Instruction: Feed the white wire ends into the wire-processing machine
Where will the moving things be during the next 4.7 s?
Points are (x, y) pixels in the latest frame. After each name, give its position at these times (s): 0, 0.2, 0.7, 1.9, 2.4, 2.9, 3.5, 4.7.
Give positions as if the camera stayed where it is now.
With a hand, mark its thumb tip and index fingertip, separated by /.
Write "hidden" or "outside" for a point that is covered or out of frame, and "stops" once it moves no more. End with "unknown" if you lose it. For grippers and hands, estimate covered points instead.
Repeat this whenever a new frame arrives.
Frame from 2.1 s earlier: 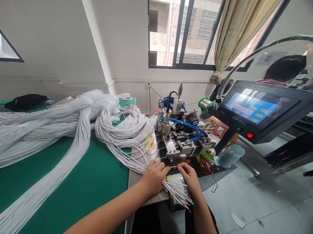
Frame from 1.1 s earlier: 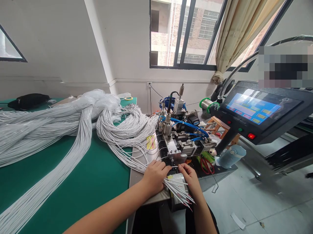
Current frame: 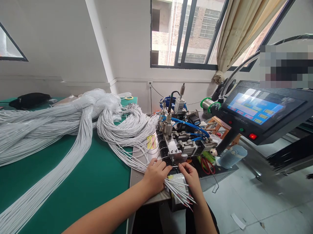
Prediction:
single white wire: hidden hidden hidden (178, 187) (178, 171) (176, 167) (177, 166) hidden
right hand: (179, 165)/(181, 171) (178, 165)/(181, 171) (179, 164)/(181, 170) (188, 190)/(189, 194) (184, 169)/(183, 171) (181, 165)/(180, 169) (178, 164)/(181, 170) (181, 172)/(181, 176)

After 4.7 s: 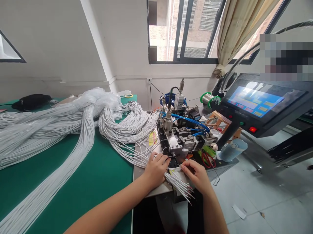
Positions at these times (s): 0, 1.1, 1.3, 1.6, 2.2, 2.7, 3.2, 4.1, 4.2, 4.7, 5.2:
single white wire: (175, 169) (177, 160) (176, 160) (177, 159) (177, 160) (177, 160) (177, 160) (177, 160) (177, 160) (176, 160) hidden
right hand: (182, 166)/(182, 170) (181, 158)/(181, 162) (180, 157)/(181, 162) (180, 158)/(181, 163) (180, 159)/(182, 164) (179, 160)/(182, 164) (179, 159)/(182, 164) (179, 159)/(182, 164) (179, 159)/(182, 164) (179, 159)/(182, 164) (188, 159)/(188, 165)

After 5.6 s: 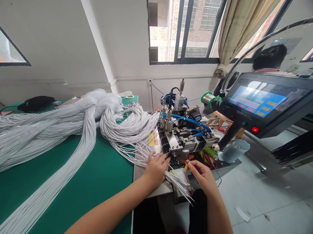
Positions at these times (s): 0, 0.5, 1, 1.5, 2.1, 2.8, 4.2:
single white wire: hidden (180, 167) (178, 165) (178, 165) (177, 163) (176, 161) (175, 162)
left hand: (166, 164)/(171, 158) (172, 169)/(177, 162) (171, 168)/(174, 166) (172, 166)/(175, 165) (170, 164)/(173, 163) (169, 163)/(174, 162) (168, 168)/(178, 161)
right hand: (189, 165)/(188, 169) (186, 167)/(184, 166) (183, 162)/(181, 161) (185, 164)/(180, 163) (184, 162)/(182, 164) (183, 159)/(183, 164) (180, 159)/(184, 167)

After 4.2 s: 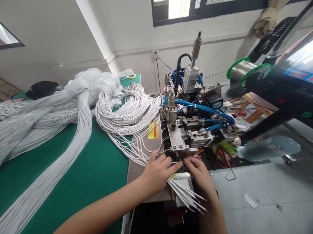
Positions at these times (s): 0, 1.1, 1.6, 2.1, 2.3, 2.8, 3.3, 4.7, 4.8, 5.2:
bunch of white wires: (132, 153) (127, 155) (127, 159) (127, 157) stops
single white wire: hidden (189, 199) (190, 188) (189, 183) (189, 182) (189, 182) (189, 181) stops
left hand: (168, 169)/(181, 162) (167, 175)/(177, 171) (178, 198)/(181, 188) (176, 189)/(178, 183) (176, 188)/(178, 182) (176, 188)/(180, 181) stops
right hand: (184, 159)/(189, 169) (202, 210)/(206, 217) (202, 185)/(201, 184) (201, 182)/(196, 176) (200, 181)/(195, 175) (200, 182)/(195, 176) (200, 180)/(194, 176) (197, 176)/(193, 172) stops

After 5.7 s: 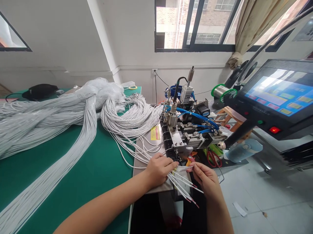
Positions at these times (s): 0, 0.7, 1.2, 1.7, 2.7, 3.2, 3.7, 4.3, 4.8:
single white wire: (184, 167) (182, 161) (179, 159) (179, 159) hidden hidden hidden hidden hidden
single white wire: hidden hidden hidden hidden (184, 181) (185, 167) (180, 160) (180, 158) hidden
left hand: (169, 167)/(178, 164) (167, 166)/(178, 159) (166, 163)/(175, 159) (166, 166)/(178, 159) (165, 166)/(170, 156) (171, 169)/(180, 166) (165, 165)/(176, 161) (168, 164)/(180, 158) (165, 167)/(174, 160)
right hand: (194, 166)/(189, 165) (187, 161)/(186, 161) (184, 158)/(184, 161) (182, 157)/(186, 162) (196, 181)/(196, 184) (194, 169)/(193, 170) (184, 158)/(185, 161) (183, 156)/(185, 162) (194, 169)/(192, 172)

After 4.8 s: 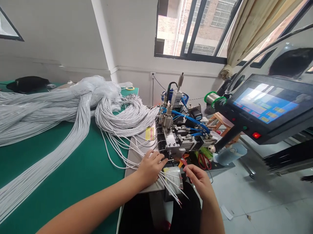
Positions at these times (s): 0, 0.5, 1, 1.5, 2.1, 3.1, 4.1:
single white wire: hidden (172, 171) (175, 163) (174, 161) (172, 158) stops
left hand: (158, 166)/(167, 159) (158, 167)/(167, 159) (165, 168)/(172, 163) (163, 167)/(170, 162) (159, 166)/(168, 159) stops
right hand: (185, 168)/(183, 172) (180, 171)/(179, 174) (179, 160)/(179, 162) (179, 159)/(178, 162) (175, 156)/(177, 162) stops

